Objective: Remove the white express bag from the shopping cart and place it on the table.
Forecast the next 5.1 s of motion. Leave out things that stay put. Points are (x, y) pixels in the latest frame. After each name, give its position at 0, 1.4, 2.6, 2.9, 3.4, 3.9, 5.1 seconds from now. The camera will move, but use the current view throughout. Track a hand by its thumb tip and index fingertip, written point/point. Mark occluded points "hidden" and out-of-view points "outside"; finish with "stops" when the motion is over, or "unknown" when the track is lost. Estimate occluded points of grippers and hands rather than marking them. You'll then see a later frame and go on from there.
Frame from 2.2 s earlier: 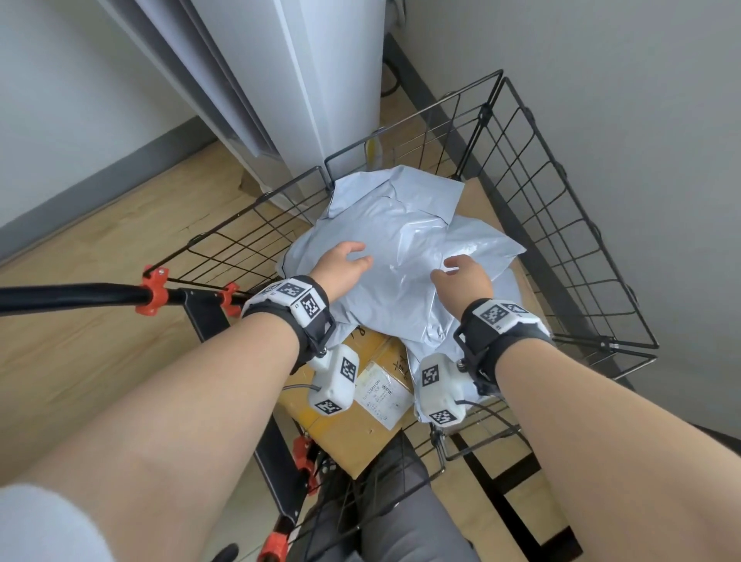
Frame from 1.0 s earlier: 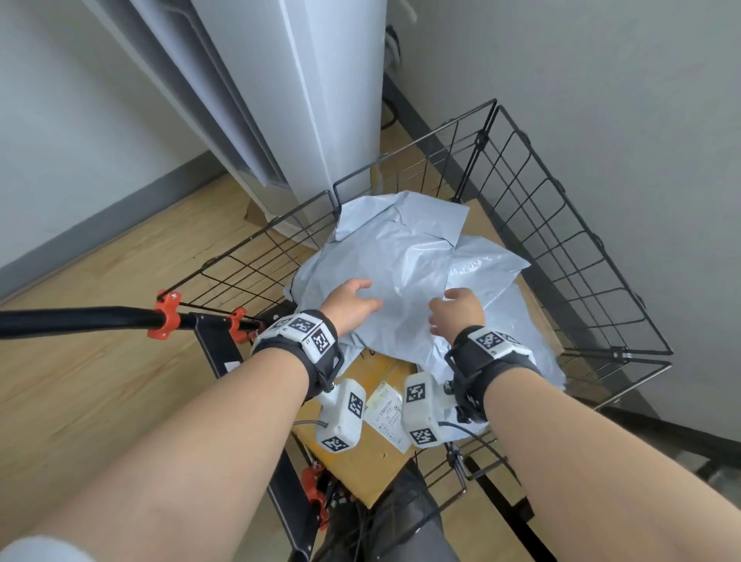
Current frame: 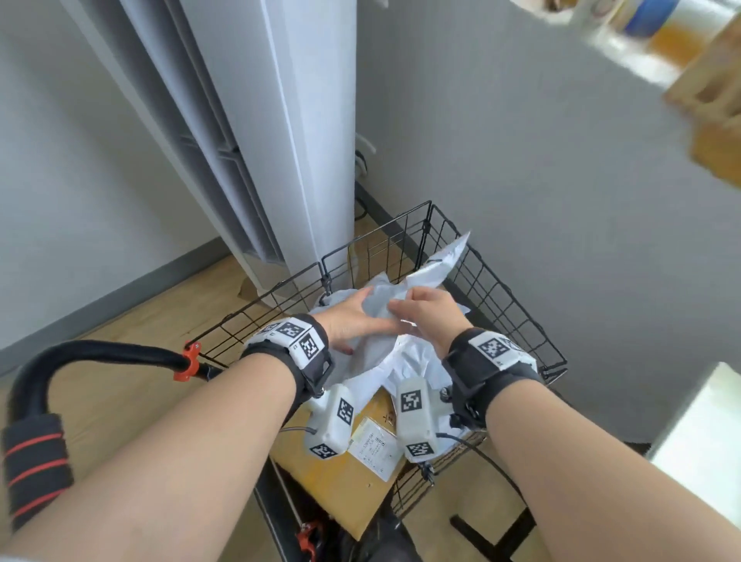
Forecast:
white express bag: (388, 315) outside outside outside outside outside outside
left hand: (412, 328)/(382, 291) outside outside outside outside outside (684, 378)/(712, 417)
right hand: (389, 306)/(408, 309) outside outside outside outside outside outside

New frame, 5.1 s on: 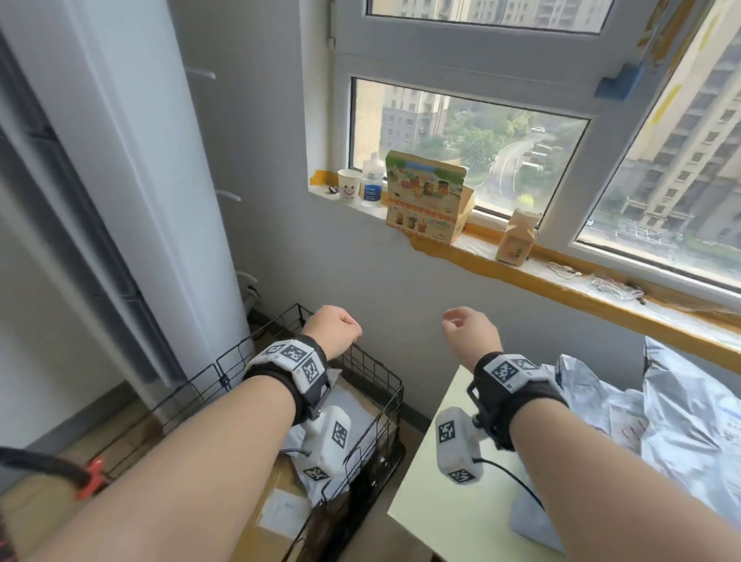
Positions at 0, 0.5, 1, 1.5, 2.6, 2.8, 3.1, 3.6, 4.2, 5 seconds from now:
white express bag: (336, 400) (336, 400) (336, 400) (336, 400) (336, 400) (225, 385) (224, 378) (211, 355) (175, 314) (227, 300)
left hand: (355, 332)/(360, 340) (248, 351)/(253, 351) (204, 379)/(212, 377) (206, 379)/(210, 375) (263, 433)/(242, 422) (268, 439)/(244, 423) (249, 435)/(243, 428) (230, 419)/(229, 419) (217, 344)/(218, 338) (227, 319)/(229, 310)
right hand: (448, 320)/(443, 313) (351, 334)/(348, 329) (310, 362)/(310, 356) (285, 361)/(285, 358) (284, 405)/(282, 406) (286, 408)/(283, 408) (284, 409)/(281, 410) (280, 395)/(278, 397) (284, 357)/(280, 368) (298, 305)/(328, 331)

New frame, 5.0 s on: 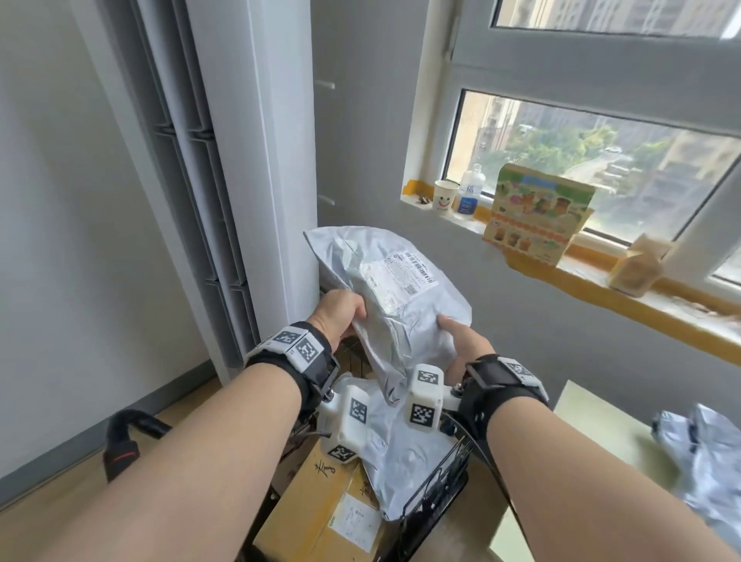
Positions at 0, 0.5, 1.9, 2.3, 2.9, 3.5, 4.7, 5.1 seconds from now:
white express bag: (394, 301) (473, 317) outside outside outside outside outside outside
left hand: (358, 318)/(364, 310) (403, 255)/(401, 270) outside outside outside outside (665, 399)/(637, 363) (503, 371)/(489, 352)
right hand: (422, 312)/(439, 342) (545, 344)/(543, 329) outside outside outside outside outside (597, 394)/(594, 384)

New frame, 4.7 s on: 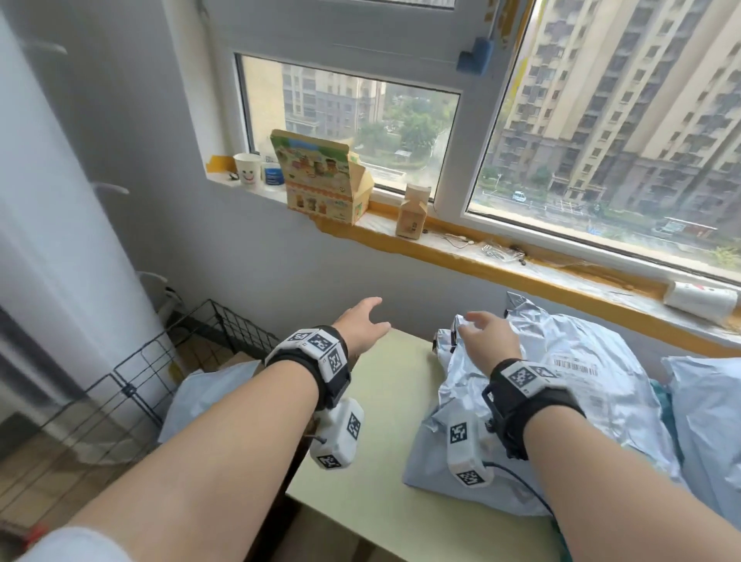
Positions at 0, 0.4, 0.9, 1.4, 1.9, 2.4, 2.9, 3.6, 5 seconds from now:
white express bag: (208, 394) (208, 394) (208, 394) (208, 394) (208, 394) (208, 394) (205, 388) (183, 374) (267, 309)
left hand: (388, 322)/(377, 297) (259, 334)/(257, 318) (153, 366)/(154, 353) (143, 367)/(146, 360) (168, 394)/(169, 391) (186, 408)/(185, 405) (186, 414)/(185, 408) (139, 405)/(150, 381) (205, 262)/(212, 269)
right hand: (463, 323)/(465, 314) (344, 332)/(350, 323) (247, 359)/(254, 351) (224, 357)/(229, 353) (230, 382)/(236, 381) (231, 406)/(242, 408) (226, 403)/(228, 402) (193, 364)/(194, 367) (289, 240)/(286, 247)

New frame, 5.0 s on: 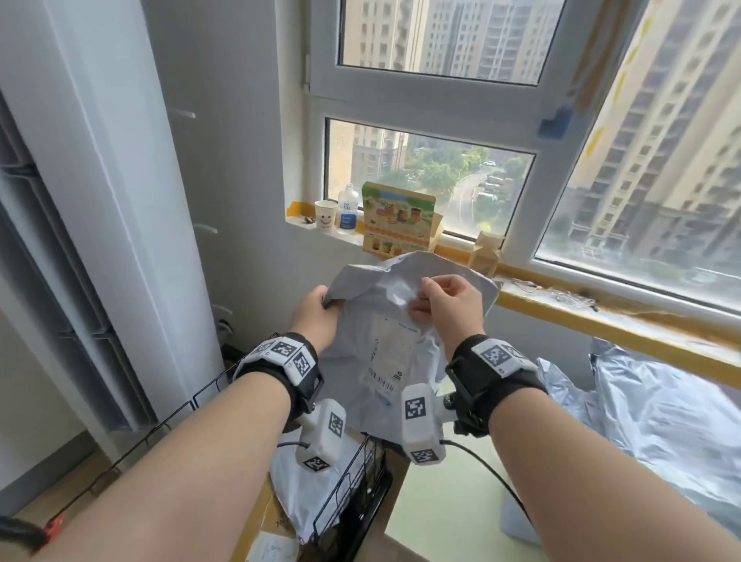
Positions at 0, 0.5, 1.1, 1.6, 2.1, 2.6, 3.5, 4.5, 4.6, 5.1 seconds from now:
white express bag: (394, 342) (539, 308) (694, 372) (679, 411) (663, 419) (662, 425) (668, 403) stops
left hand: (339, 297)/(339, 303) (476, 257)/(481, 257) (673, 314)/(598, 307) (657, 374)/(620, 334) (665, 394)/(603, 354) (653, 406)/(595, 362) (627, 362)/(579, 340) (389, 342)/(392, 352) (359, 345)/(363, 353) (245, 376)/(249, 381)
right hand: (425, 281)/(423, 286) (590, 304)/(636, 281) outside outside (722, 404)/(724, 397) (717, 416)/(720, 412) (713, 367)/(714, 367) (476, 333)/(474, 337) (449, 337)/(446, 340) (346, 361)/(347, 365)

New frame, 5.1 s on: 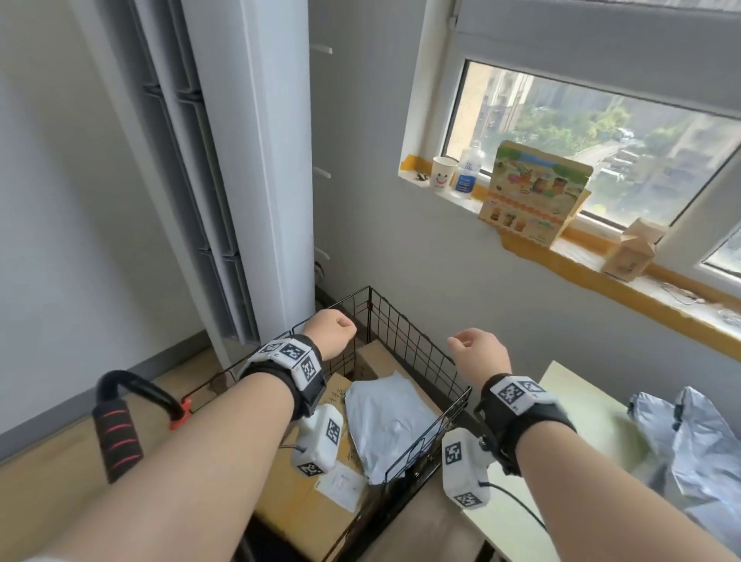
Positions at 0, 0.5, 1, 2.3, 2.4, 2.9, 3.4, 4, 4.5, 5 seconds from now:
white express bag: (388, 423) (388, 423) (388, 423) (381, 422) (379, 418) (366, 374) (388, 322) (513, 283) outside outside
left hand: (352, 327)/(356, 333) (306, 342)/(313, 348) (321, 358)/(324, 359) (356, 396)/(358, 399) (356, 390)/(358, 393) (353, 332)/(352, 334) (374, 276)/(377, 282) (456, 257)/(438, 269) (670, 309)/(663, 323) outside
right hand: (454, 336)/(451, 339) (396, 347)/(394, 349) (388, 356)/(386, 359) (388, 391)/(386, 394) (390, 389)/(389, 392) (369, 351)/(385, 350) (418, 335)/(413, 340) (576, 330)/(561, 319) outside outside

